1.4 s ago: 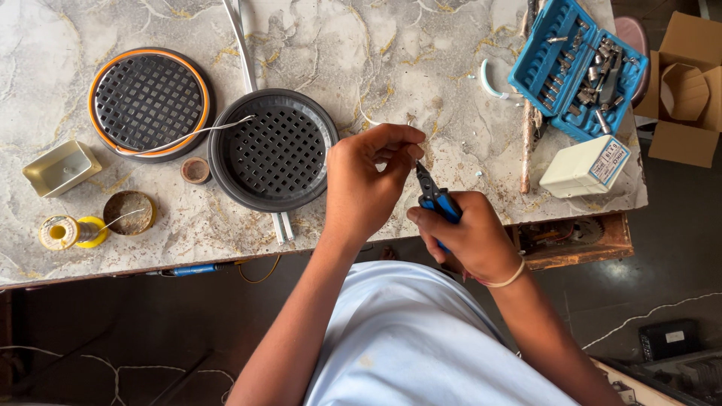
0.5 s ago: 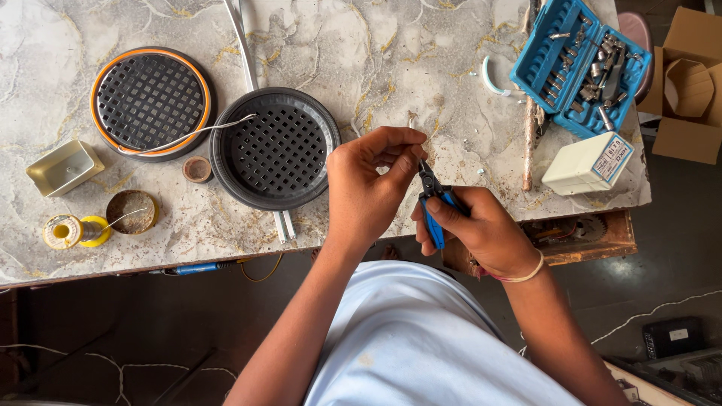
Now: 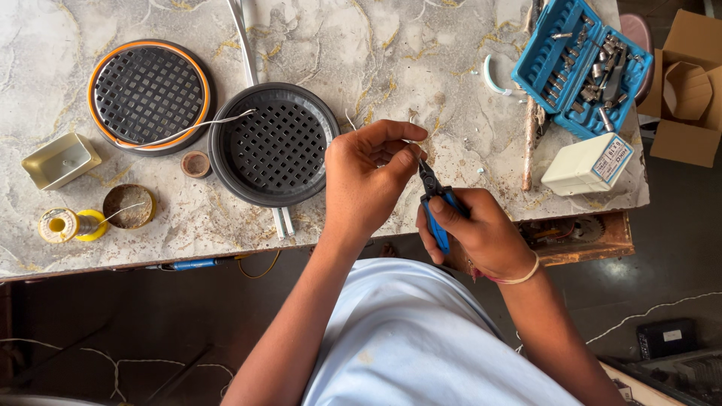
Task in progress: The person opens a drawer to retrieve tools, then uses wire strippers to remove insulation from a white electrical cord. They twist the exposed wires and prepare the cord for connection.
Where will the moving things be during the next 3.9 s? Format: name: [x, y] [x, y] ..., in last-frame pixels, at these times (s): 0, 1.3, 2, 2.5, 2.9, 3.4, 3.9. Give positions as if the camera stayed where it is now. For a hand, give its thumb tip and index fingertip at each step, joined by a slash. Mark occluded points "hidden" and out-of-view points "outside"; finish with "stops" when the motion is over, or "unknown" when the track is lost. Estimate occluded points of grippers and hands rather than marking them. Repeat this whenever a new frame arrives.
blue-handled wire cutters: [435, 200] [473, 189] stops
thin white wire: [406, 142] [417, 149] [458, 165] [488, 173] [487, 182] [497, 192] [510, 191]
left hand: [412, 150]/[421, 137] [416, 166]/[419, 127] [458, 180]/[457, 167] [481, 180]/[482, 173] [476, 198]/[475, 176] [483, 193]/[488, 182] [492, 201]/[501, 184]
right hand: [432, 201]/[425, 231] [459, 173]/[458, 160] [465, 162]/[468, 153] [491, 186]/[509, 162] [493, 190]/[508, 173] [502, 186]/[518, 178] [510, 190]/[530, 180]

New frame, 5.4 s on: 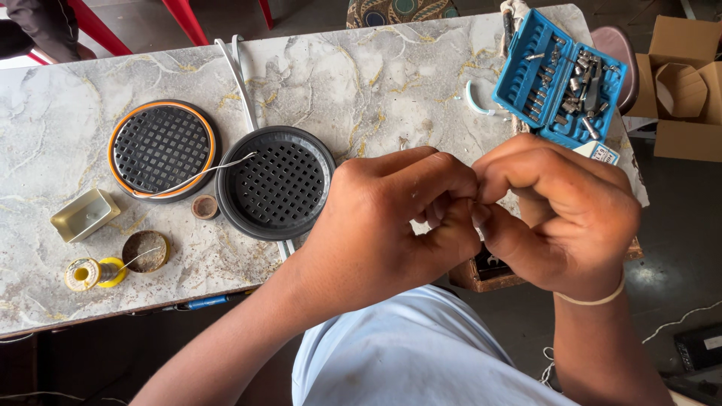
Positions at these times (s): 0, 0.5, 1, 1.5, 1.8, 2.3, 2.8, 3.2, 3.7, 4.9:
thin white wire: [479, 229] [484, 214] [490, 212] [453, 188] [456, 211] [462, 204] [462, 199] [462, 195] [455, 194] [371, 270]
left hand: [465, 220]/[463, 199] [467, 228]/[465, 215] [478, 230]/[464, 219] [440, 213]/[429, 201] [448, 216]/[434, 202] [455, 220]/[446, 200] [461, 207]/[459, 201] [456, 197]/[460, 195] [444, 189]/[448, 189] [402, 175]/[407, 178]
right hand: [469, 202]/[487, 187] [478, 217]/[497, 200] [468, 223]/[509, 202] [466, 199]/[481, 182] [452, 202]/[473, 182] [455, 191]/[475, 177] [446, 190]/[478, 185] [441, 190]/[480, 183] [458, 207]/[450, 179] [443, 223]/[434, 210]

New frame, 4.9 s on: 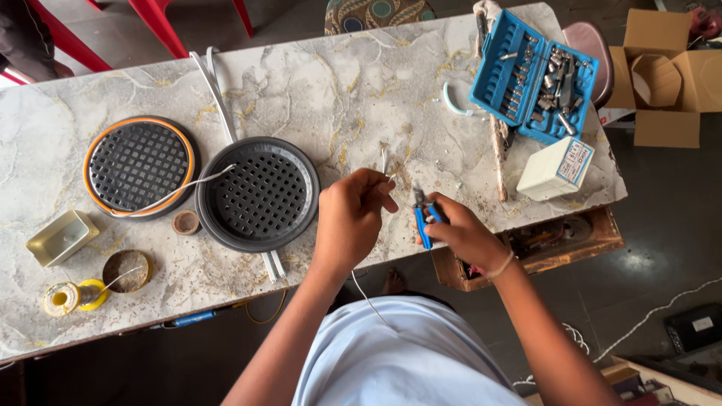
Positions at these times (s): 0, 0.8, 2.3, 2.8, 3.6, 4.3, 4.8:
blue-handled wire cutters: [424, 213] [432, 212] [460, 193] stops
thin white wire: [357, 280] [347, 296] [463, 197] [471, 231] [468, 254] [465, 251] [470, 226]
left hand: [382, 184]/[388, 186] [399, 193]/[398, 195] [461, 205]/[463, 197] [464, 212]/[464, 201] [452, 234]/[453, 220] [451, 247]/[449, 234] [465, 244]/[464, 229]
right hand: [428, 228]/[419, 215] [421, 214]/[427, 199] [476, 183]/[474, 175] [474, 218]/[480, 200] [467, 234]/[475, 216] [476, 239]/[480, 224] [473, 232]/[488, 213]

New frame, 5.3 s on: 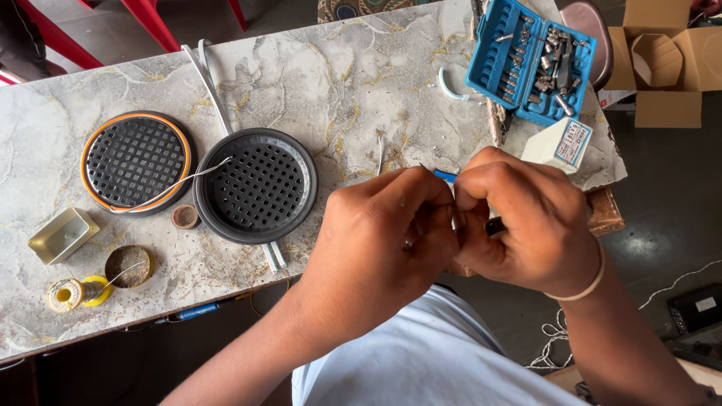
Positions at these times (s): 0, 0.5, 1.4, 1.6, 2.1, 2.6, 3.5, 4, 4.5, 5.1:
blue-handled wire cutters: [444, 177] [444, 177] [444, 177] [444, 177] [444, 177] [444, 177] [334, 225] [300, 246] [289, 261] [373, 202]
thin white wire: [455, 221] [454, 192] [439, 184] [418, 214] [458, 188] [394, 171] [310, 191] [276, 226] [257, 241] [219, 231]
left hand: [440, 225]/[440, 212] [450, 218]/[441, 197] [406, 209]/[398, 199] [370, 161]/[396, 174] [440, 203]/[448, 206] [396, 183]/[406, 189] [324, 200]/[331, 196] [286, 227]/[289, 225] [269, 240]/[263, 240] [232, 235]/[242, 236]
right hand: [445, 198]/[467, 196] [432, 223]/[465, 189] [463, 173]/[477, 173] [463, 183]/[483, 175] [472, 182]/[487, 174] [426, 211]/[451, 157] [342, 220]/[335, 176] [316, 237]/[312, 203] [304, 254]/[309, 222] [383, 201]/[380, 177]

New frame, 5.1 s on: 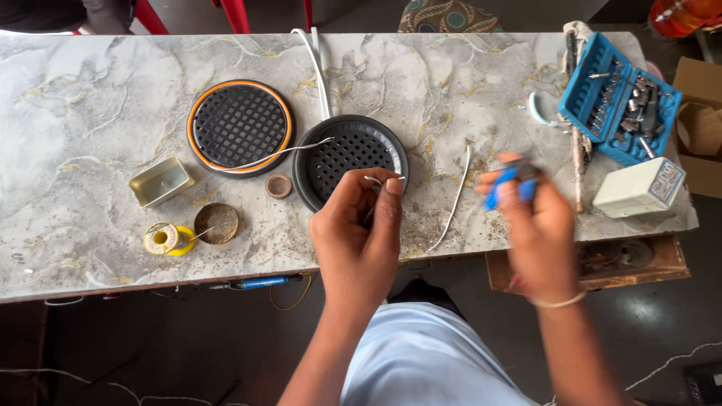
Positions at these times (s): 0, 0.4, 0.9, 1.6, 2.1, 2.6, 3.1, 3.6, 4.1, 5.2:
blue-handled wire cutters: [510, 184] [462, 206] [442, 206] [449, 210] [689, 167] [456, 193] [458, 203] [456, 210] [452, 215] [474, 243]
thin white wire: [376, 180] [407, 177] [404, 180] [420, 185] [331, 197] [397, 167] [416, 184] [389, 216] [386, 218] [417, 218]
left hand: [390, 186]/[393, 190] [414, 186]/[424, 188] [410, 187]/[415, 198] [422, 197]/[418, 201] [320, 187]/[338, 188] [406, 175]/[410, 170] [414, 199]/[417, 194] [408, 204]/[417, 197] [405, 210]/[415, 205] [436, 222]/[449, 226]
right hand: [509, 188]/[505, 166] [443, 209]/[444, 162] [436, 205]/[439, 156] [449, 205]/[450, 166] [680, 128]/[673, 110] [440, 196]/[440, 146] [457, 204]/[440, 143] [472, 211]/[441, 157] [466, 209]/[439, 163] [444, 235]/[448, 209]

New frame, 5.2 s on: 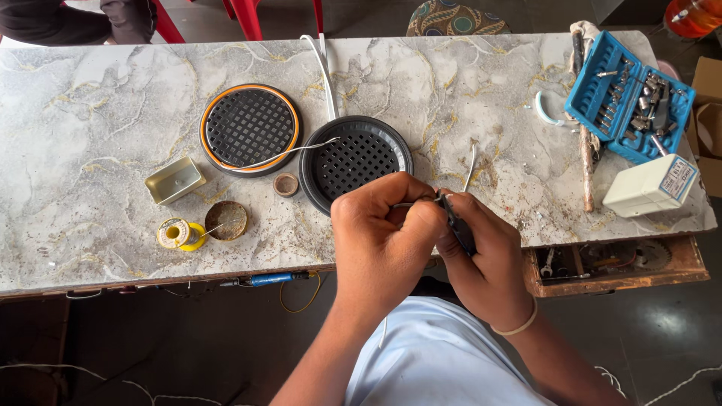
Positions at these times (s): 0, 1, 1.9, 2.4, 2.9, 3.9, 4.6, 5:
blue-handled wire cutters: [456, 223] [458, 226] [463, 219] [465, 217] [465, 216] [531, 216] [617, 197] [633, 196]
thin white wire: [404, 204] [407, 206] [413, 200] [418, 195] [418, 193] [502, 177] [583, 170] [608, 165]
left hand: [422, 207]/[436, 212] [426, 208]/[435, 217] [431, 200]/[442, 205] [437, 198]/[447, 203] [435, 195]/[446, 200] [495, 185]/[503, 189] [609, 174]/[604, 184] [630, 171]/[629, 180]
right hand: [433, 224]/[437, 199] [439, 233]/[442, 219] [442, 224]/[445, 196] [443, 219]/[446, 203] [444, 217]/[446, 203] [517, 218]/[524, 182] [607, 202]/[627, 156] [625, 196]/[642, 157]

